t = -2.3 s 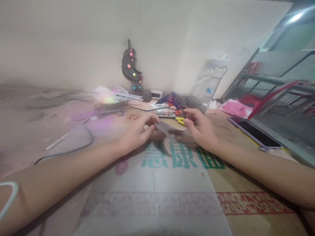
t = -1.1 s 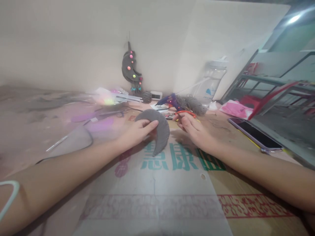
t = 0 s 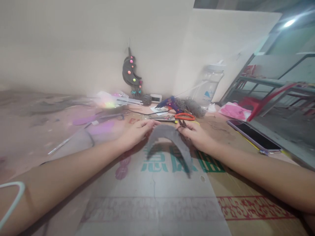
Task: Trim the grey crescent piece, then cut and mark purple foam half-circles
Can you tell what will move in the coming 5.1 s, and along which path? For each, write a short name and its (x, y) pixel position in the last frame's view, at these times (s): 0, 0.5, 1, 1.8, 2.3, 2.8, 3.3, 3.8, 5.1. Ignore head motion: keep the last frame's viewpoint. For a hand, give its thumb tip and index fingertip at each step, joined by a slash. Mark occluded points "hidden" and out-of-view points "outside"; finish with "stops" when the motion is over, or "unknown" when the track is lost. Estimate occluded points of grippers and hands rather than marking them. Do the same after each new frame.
grey yarn-wrapped crescent: (166, 132) (169, 135) (160, 125) stops
small dark thread snips: (182, 124) (182, 117) (182, 125) (176, 130) stops
left hand: (159, 123)/(161, 129) (166, 136)/(162, 139) (163, 129)/(160, 129) stops
right hand: (176, 129)/(179, 133) (179, 116)/(178, 124) (176, 127)/(172, 123) (174, 132)/(168, 127) stops

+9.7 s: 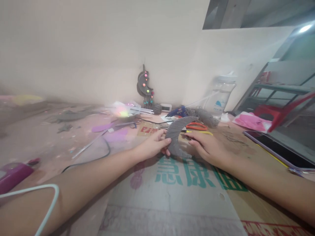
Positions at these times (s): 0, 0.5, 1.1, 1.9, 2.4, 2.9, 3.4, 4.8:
grey yarn-wrapped crescent: (173, 134) (173, 134) (173, 135) (173, 135) (172, 135) (173, 134) (173, 135) (166, 125)
small dark thread snips: (188, 138) (186, 138) (187, 139) (187, 140) (186, 139) (187, 139) (187, 140) (189, 157)
left hand: (177, 140)/(173, 137) (177, 139)/(172, 138) (177, 140)/(173, 140) (177, 143)/(175, 141) (176, 143)/(175, 141) (178, 142)/(176, 141) (177, 143)/(176, 142) (171, 135)/(169, 135)
right hand: (190, 140)/(182, 135) (187, 141)/(181, 135) (187, 140)/(182, 137) (186, 141)/(182, 139) (187, 141)/(182, 139) (186, 142)/(182, 137) (186, 142)/(181, 138) (190, 155)/(177, 146)

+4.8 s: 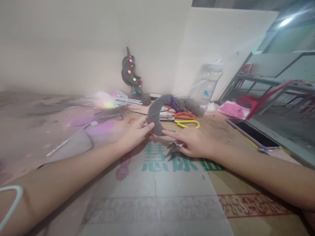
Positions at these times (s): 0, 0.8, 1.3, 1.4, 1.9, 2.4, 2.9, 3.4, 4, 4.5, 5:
grey yarn-wrapped crescent: (154, 115) (160, 126) (164, 134) (164, 135) (162, 131) (161, 132) (161, 133) (160, 134) (160, 133) (161, 136) (161, 136)
small dark thread snips: (176, 146) (185, 123) (188, 120) (186, 121) (177, 131) (174, 132) (174, 133) (173, 134) (176, 131) stops
left hand: (158, 125)/(157, 125) (163, 132)/(161, 127) (166, 136)/(163, 142) (166, 136)/(163, 141) (167, 131)/(162, 135) (165, 131)/(161, 133) (165, 132)/(162, 134) (164, 132)/(162, 134) (164, 132)/(160, 135) (164, 136)/(161, 137) (165, 137)/(163, 138)
right hand: (177, 144)/(164, 136) (177, 124)/(175, 122) (179, 121)/(178, 126) (178, 123)/(177, 126) (174, 132)/(168, 127) (175, 134)/(169, 130) (175, 134)/(170, 131) (174, 135)/(170, 132) (175, 134)/(169, 127) (174, 133)/(170, 127) (173, 132)/(168, 128)

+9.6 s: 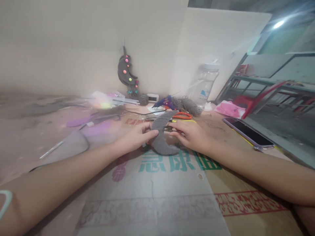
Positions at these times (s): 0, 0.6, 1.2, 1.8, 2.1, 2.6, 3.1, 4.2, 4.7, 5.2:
grey yarn-wrapped crescent: (158, 133) (158, 134) (158, 134) (158, 135) (158, 137) (158, 137) (158, 138) (156, 144) (158, 143) (159, 150)
small dark thread snips: (172, 129) (172, 130) (175, 128) (174, 128) (173, 128) (172, 129) (172, 129) (183, 122) (177, 124) (172, 129)
left hand: (162, 133)/(156, 135) (162, 133)/(157, 136) (162, 132)/(159, 131) (163, 129)/(157, 135) (163, 131)/(155, 136) (163, 132)/(154, 137) (163, 130)/(154, 137) (162, 134)/(158, 138) (161, 131)/(157, 135) (160, 136)/(153, 141)
right hand: (171, 132)/(165, 126) (170, 132)/(164, 128) (173, 130)/(170, 127) (172, 128)/(167, 128) (172, 129)/(167, 128) (172, 131)/(166, 129) (172, 130)/(166, 128) (174, 123)/(172, 125) (174, 125)/(170, 123) (169, 131)/(166, 126)

